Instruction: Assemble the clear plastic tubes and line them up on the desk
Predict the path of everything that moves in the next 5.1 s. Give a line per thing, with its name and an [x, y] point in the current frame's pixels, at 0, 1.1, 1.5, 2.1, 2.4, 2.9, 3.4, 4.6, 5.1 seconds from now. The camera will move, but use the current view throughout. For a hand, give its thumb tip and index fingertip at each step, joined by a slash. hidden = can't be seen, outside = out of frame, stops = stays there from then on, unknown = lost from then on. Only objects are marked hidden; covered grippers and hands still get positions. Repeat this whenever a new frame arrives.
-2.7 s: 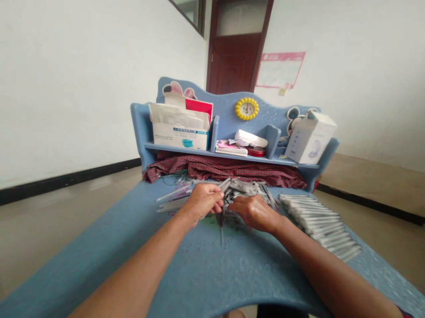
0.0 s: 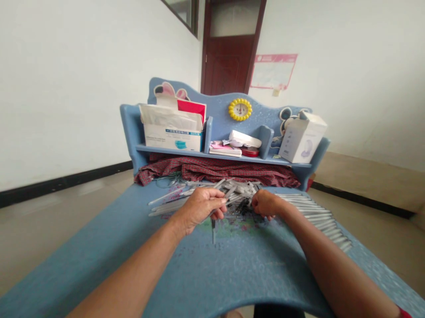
left hand: [228, 202]/[228, 203] [230, 206]/[230, 207] [229, 208]/[231, 208] [229, 211]/[230, 213] [230, 212]/[230, 213] [230, 211]/[230, 212] [230, 212]/[230, 212] [227, 213]/[225, 219] [225, 202]/[221, 205]
right hand: [260, 213]/[259, 218] [243, 193]/[241, 189] [242, 196]/[241, 193] [239, 200]/[240, 203] [239, 195]/[243, 207] [239, 197]/[242, 206] [240, 193]/[245, 208] [239, 192]/[247, 205] [254, 191]/[254, 194]

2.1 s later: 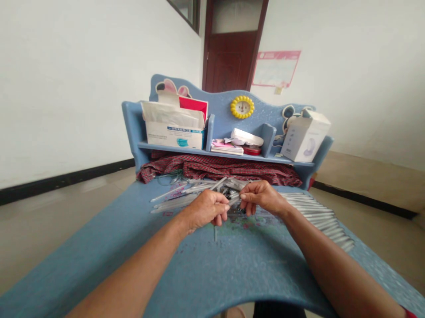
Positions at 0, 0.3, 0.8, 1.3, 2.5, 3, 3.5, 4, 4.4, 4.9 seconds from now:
clear plastic pen tube: [230, 202] [230, 203] [230, 202] [230, 202] [229, 202] [225, 199] [221, 193] [209, 182] [207, 181] [211, 184]
small clear pen cap: hidden hidden hidden hidden hidden hidden hidden [243, 189] [235, 192] [230, 196]
left hand: [230, 209]/[231, 211] [231, 210]/[232, 210] [231, 209]/[232, 210] [231, 210]/[232, 210] [228, 211]/[227, 217] [226, 199]/[223, 203] [227, 194]/[222, 198] [216, 182]/[213, 182] [215, 182]/[212, 181] [216, 185]/[215, 182]
right hand: [241, 197]/[242, 201] [241, 193]/[244, 205] [241, 195]/[244, 204] [242, 191]/[246, 206] [241, 190]/[248, 203] [256, 190]/[255, 193] [261, 199]/[258, 199] [243, 194]/[243, 189] [237, 194]/[237, 190] [229, 199]/[228, 203]

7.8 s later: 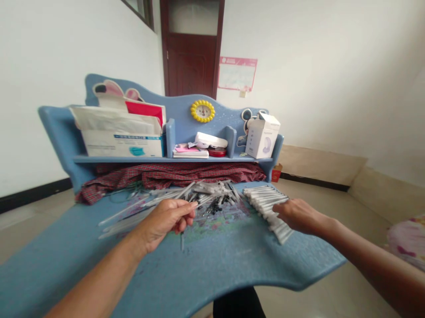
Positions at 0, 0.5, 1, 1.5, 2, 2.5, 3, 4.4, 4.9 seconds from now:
clear plastic pen tube: hidden hidden hidden [206, 197] [186, 195] [167, 197] [162, 197] [141, 197] [168, 202]
left hand: [199, 204]/[194, 218] [188, 201]/[183, 212] [182, 202]/[178, 214] [179, 203]/[174, 216] [186, 205]/[185, 211] [176, 195]/[173, 200] [171, 194]/[167, 198] [154, 194]/[150, 197] [171, 197]/[169, 200]
right hand: [281, 214]/[279, 216] [230, 196]/[229, 196] [218, 197]/[219, 196] [220, 201]/[220, 199] [198, 208]/[200, 211] [211, 200]/[214, 200] [215, 202]/[216, 203] [200, 214]/[203, 217] [189, 212]/[190, 208]

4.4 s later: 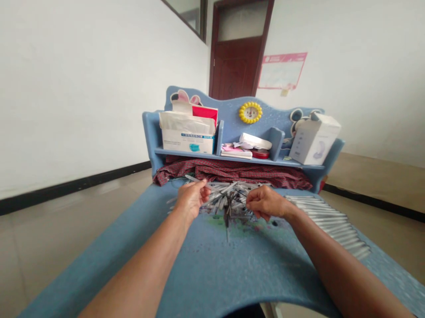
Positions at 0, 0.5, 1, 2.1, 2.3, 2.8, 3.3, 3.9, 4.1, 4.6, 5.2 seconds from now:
clear plastic pen tube: [199, 183] [220, 191] [221, 190] [222, 191] [222, 190] [223, 191] [222, 189] stops
small clear pen cap: hidden hidden [247, 201] [236, 205] [236, 206] [235, 208] [235, 202] hidden hidden hidden hidden
left hand: [208, 182]/[205, 184] [221, 187]/[220, 189] [224, 187]/[225, 190] [227, 187]/[227, 191] [228, 188]/[228, 191] [231, 190]/[229, 194] [228, 188]/[227, 191] [226, 188]/[224, 190] stops
right hand: [247, 208]/[249, 211] [238, 204]/[238, 200] [251, 204]/[255, 206] [240, 210]/[243, 207] [239, 207]/[243, 204] [238, 210]/[242, 204] [238, 201]/[239, 198] [236, 205]/[240, 212] [236, 201]/[239, 214] [236, 198]/[236, 208] [235, 198]/[235, 207]

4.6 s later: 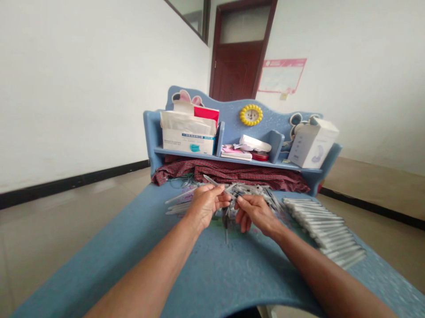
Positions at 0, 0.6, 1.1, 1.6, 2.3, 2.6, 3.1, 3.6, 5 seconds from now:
clear plastic pen tube: [220, 188] [221, 189] [222, 185] [224, 184] [220, 181] [217, 188] [227, 202] [233, 206] [244, 207]
left hand: [226, 188]/[223, 189] [226, 188]/[224, 189] [229, 188]/[228, 187] [227, 182]/[228, 183] [222, 177]/[219, 179] [221, 175]/[221, 179] [236, 189]/[235, 195] [244, 204]/[239, 216] [245, 209]/[235, 221]
right hand: [237, 199]/[235, 209] [236, 199]/[235, 209] [239, 197]/[238, 211] [243, 196]/[241, 209] [248, 188]/[244, 203] [266, 192]/[267, 197] [277, 209]/[273, 206] [265, 204]/[265, 203] [253, 205]/[251, 204]

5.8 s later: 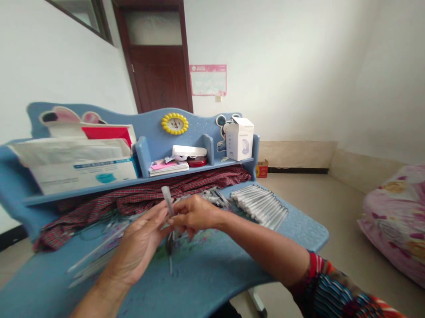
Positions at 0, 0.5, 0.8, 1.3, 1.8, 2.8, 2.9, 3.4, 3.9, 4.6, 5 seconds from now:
clear plastic pen tube: [170, 208] [273, 216] [273, 217] hidden hidden hidden hidden hidden hidden hidden hidden
clear plastic pen tube: hidden hidden hidden hidden hidden [190, 216] [191, 217] [190, 215] [191, 208] [191, 204] [192, 209]
left hand: [170, 211]/[175, 202] [179, 217]/[185, 217] [182, 219]/[187, 220] [177, 220]/[182, 222] [168, 222]/[171, 226] [143, 233]/[147, 233] [142, 235]/[145, 233] [158, 228]/[157, 230] [163, 217]/[165, 218] [143, 228]/[145, 230] [144, 233]/[148, 234]
right hand: [167, 221]/[172, 226] [278, 208]/[279, 211] [283, 208]/[281, 212] [273, 212]/[274, 213] [211, 212]/[208, 213] [197, 218]/[201, 217] [198, 218]/[203, 216] [199, 216]/[204, 216] [202, 209]/[203, 212] [203, 204]/[205, 210] [203, 208]/[206, 213]

